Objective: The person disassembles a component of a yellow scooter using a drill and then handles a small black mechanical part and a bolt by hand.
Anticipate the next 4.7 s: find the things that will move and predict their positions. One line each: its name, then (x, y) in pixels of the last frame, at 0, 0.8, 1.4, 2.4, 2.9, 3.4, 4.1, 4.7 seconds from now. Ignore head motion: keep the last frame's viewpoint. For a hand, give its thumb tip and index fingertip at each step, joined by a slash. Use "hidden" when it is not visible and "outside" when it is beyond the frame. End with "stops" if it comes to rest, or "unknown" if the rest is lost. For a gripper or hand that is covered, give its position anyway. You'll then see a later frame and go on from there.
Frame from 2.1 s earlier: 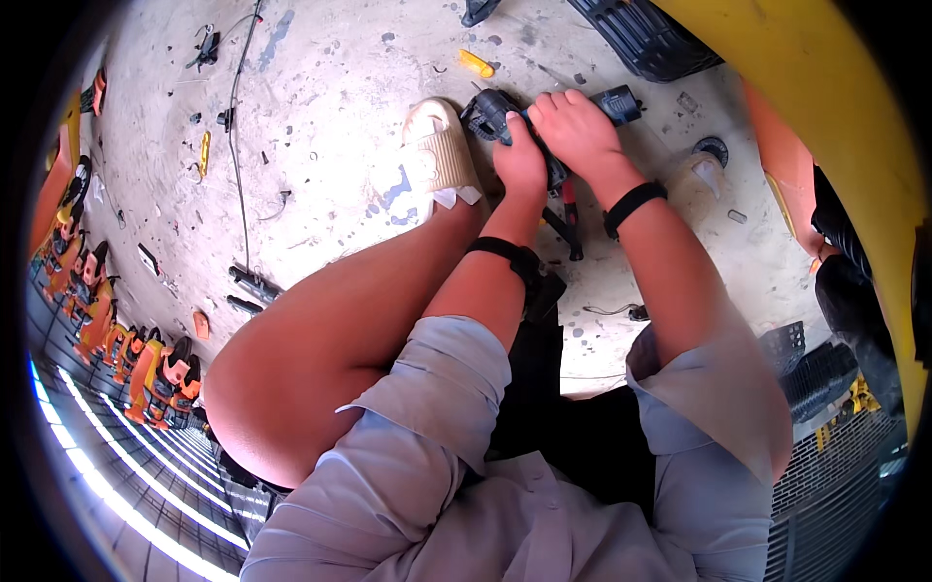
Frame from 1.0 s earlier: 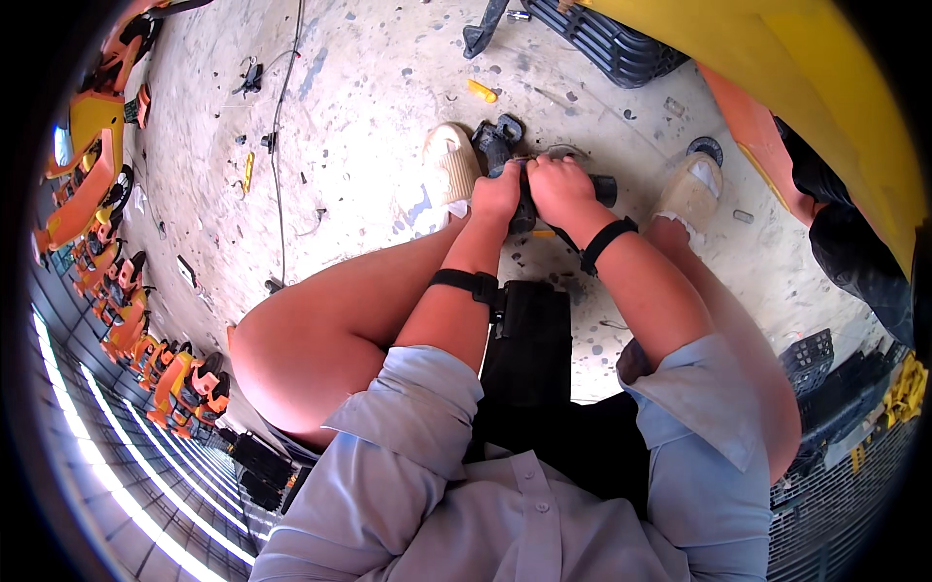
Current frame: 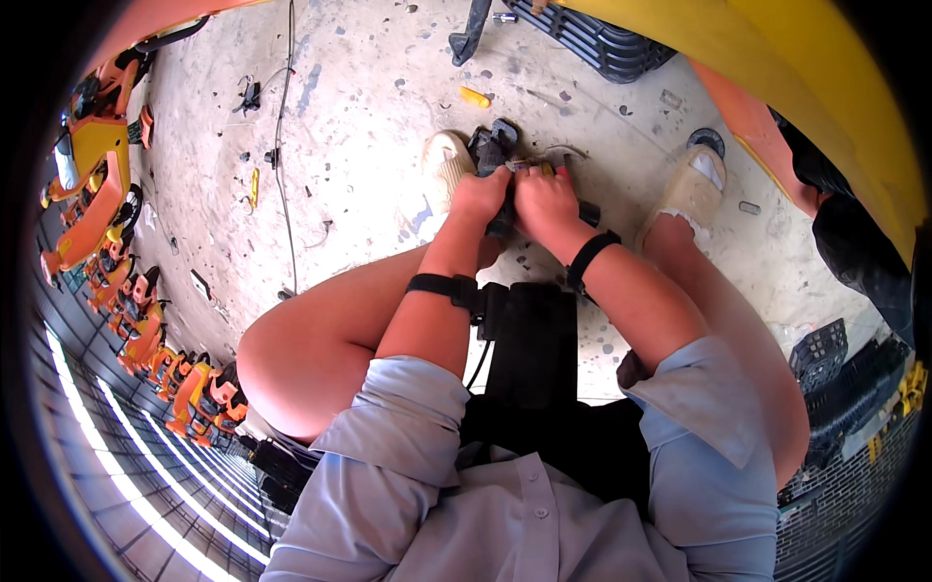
black cordless drill: (530, 199) (529, 200) (534, 192) (557, 174) (555, 180) (539, 186) (540, 185) (548, 181)
left hand: (502, 170)/(484, 190) (505, 170)/(485, 192) (510, 160)/(496, 180) (538, 163)/(534, 198) (529, 168)/(523, 197) (509, 168)/(504, 195) (513, 167)/(509, 192) (520, 167)/(521, 187)
right hand: (524, 202)/(525, 186) (520, 202)/(523, 193) (525, 194)/(527, 187) (557, 170)/(557, 168) (552, 176)/(553, 173) (532, 182)/(535, 175) (535, 179)/(537, 175) (543, 174)/(545, 172)

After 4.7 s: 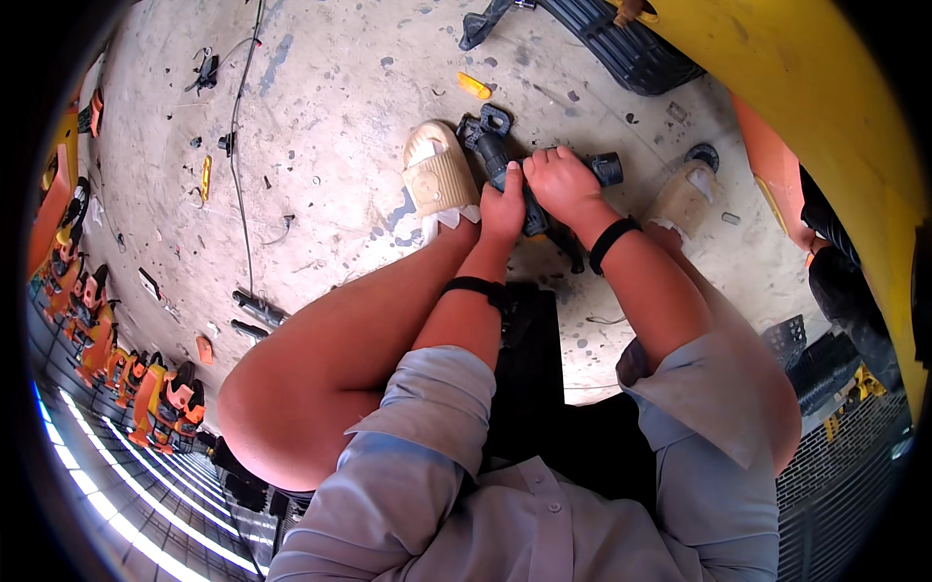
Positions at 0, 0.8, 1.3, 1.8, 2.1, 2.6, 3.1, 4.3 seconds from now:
black cordless drill: (542, 180) (554, 147) (573, 148) (572, 182) (558, 191) (561, 195) (561, 199) (548, 191)
left hand: (513, 164)/(508, 183) (512, 138)/(530, 165) (533, 148)/(545, 165) (532, 164)/(526, 183) (524, 177)/(511, 194) (527, 179)/(512, 195) (524, 180)/(520, 191) (508, 173)/(533, 183)
right hand: (539, 174)/(540, 172) (540, 141)/(540, 140) (564, 153)/(561, 143) (566, 180)/(567, 171) (551, 193)/(552, 185) (558, 196)/(559, 189) (555, 197)/(558, 189) (533, 196)/(518, 175)

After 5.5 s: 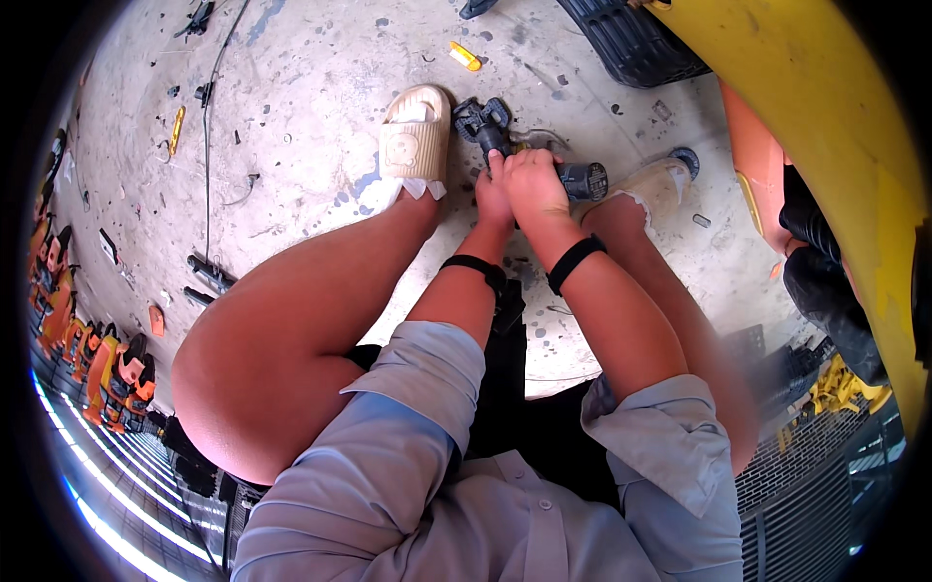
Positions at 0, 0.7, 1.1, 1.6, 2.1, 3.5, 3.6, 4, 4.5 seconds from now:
black cordless drill: (529, 176) (522, 169) (515, 182) (524, 179) (525, 177) (535, 167) (537, 167) (529, 166) (528, 156)
left hand: (490, 151)/(504, 165) (493, 145)/(498, 167) (481, 150)/(486, 170) (487, 148)/(500, 168) (491, 147)/(498, 166) (496, 146)/(502, 172) (497, 146)/(503, 172) (488, 140)/(497, 169) (485, 131)/(486, 167)
right hand: (515, 175)/(499, 151) (508, 168)/(495, 144) (505, 175)/(492, 152) (510, 173)/(497, 150) (514, 174)/(501, 149) (526, 164)/(529, 154) (528, 165)/(531, 156) (524, 162)/(525, 155) (526, 157)/(522, 149)

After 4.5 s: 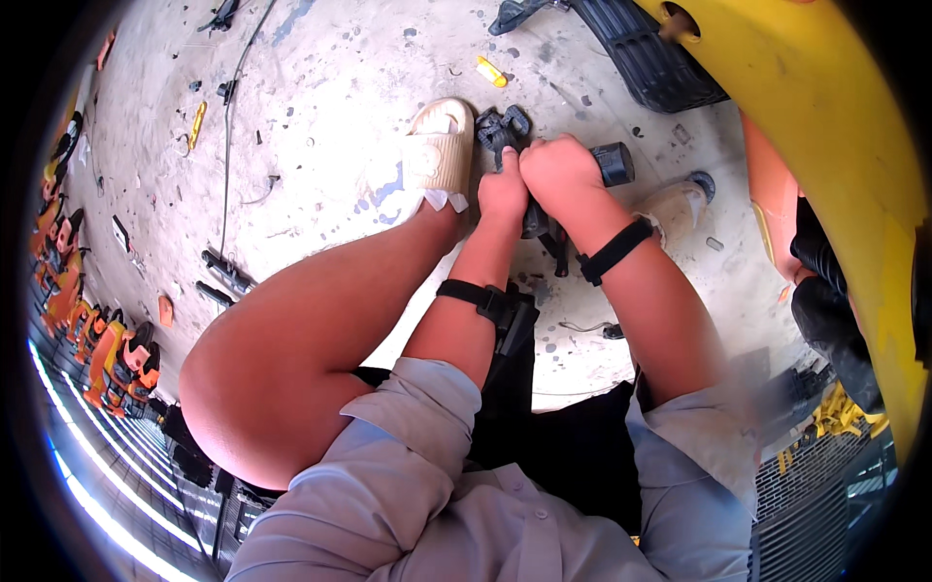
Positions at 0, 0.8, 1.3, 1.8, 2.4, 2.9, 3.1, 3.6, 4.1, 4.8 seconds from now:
black cordless drill: (549, 175) (554, 178) (571, 169) (562, 170) (551, 158) (556, 165) (554, 185) (554, 175) stops
left hand: (508, 148)/(506, 183) (508, 141)/(519, 165) (527, 152)/(536, 180) (523, 147)/(516, 181) (509, 137)/(521, 161) (520, 146)/(515, 177) (520, 154)/(511, 182) (511, 153)/(522, 175) (514, 154)/(525, 173) (512, 153)/(531, 173)
right hand: (548, 176)/(544, 168) (544, 167)/(545, 161) (567, 163)/(565, 161) (569, 175)/(557, 163) (569, 171)/(562, 165) (569, 177)/(561, 170) (554, 182)/(551, 175) (549, 169)/(549, 168) stops

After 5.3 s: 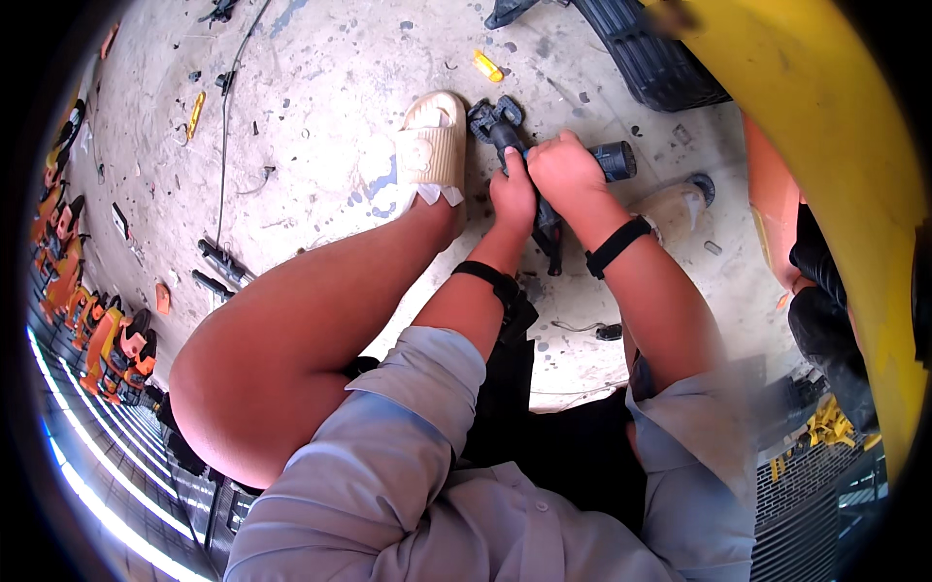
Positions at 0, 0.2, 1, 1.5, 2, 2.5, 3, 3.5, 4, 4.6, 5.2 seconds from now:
black cordless drill: (552, 170) (554, 174) (550, 174) (550, 177) (547, 173) (551, 172) (547, 178) (548, 177) (556, 177) (541, 200) (517, 208)
left hand: (508, 149)/(525, 171) (510, 146)/(521, 169) (508, 146)/(510, 183) (514, 147)/(507, 182) (505, 146)/(507, 177) (509, 145)/(512, 174) (509, 148)/(511, 175) (509, 149)/(511, 174) (516, 148)/(514, 178) (520, 159)/(492, 186) (515, 184)/(489, 189)
right hand: (547, 166)/(548, 164) (549, 169)/(550, 166) (554, 182)/(546, 167) (559, 189)/(549, 169) (542, 167)/(543, 162) (547, 168)/(548, 166) (543, 173)/(545, 170) (544, 173)/(545, 171) (555, 173)/(553, 167) (552, 210)/(548, 187) (520, 223)/(527, 206)

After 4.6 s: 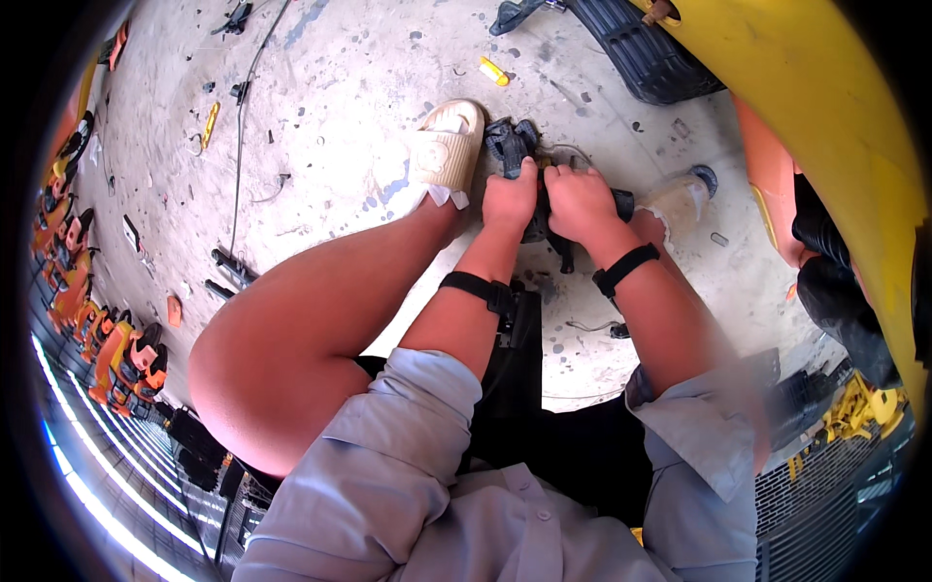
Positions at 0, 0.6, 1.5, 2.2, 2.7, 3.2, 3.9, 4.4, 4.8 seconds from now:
black cordless drill: (550, 198) (528, 206) hidden (562, 184) (558, 187) (561, 183) (558, 194) (546, 208) (543, 212)
left hand: (529, 159)/(502, 188) (525, 182)/(500, 189) (508, 201)/(489, 196) (523, 159)/(537, 186) (524, 161)/(515, 193) (534, 156)/(522, 185) (530, 166)/(513, 192) (518, 176)/(514, 192) (516, 180)/(520, 197)
right hand: (562, 206)/(557, 185) (532, 218)/(538, 203) (504, 218)/(508, 213) (557, 184)/(558, 179) (552, 182)/(554, 177) (565, 191)/(559, 177) (553, 188)/(556, 182) (541, 205)/(547, 192) (531, 204)/(544, 192)

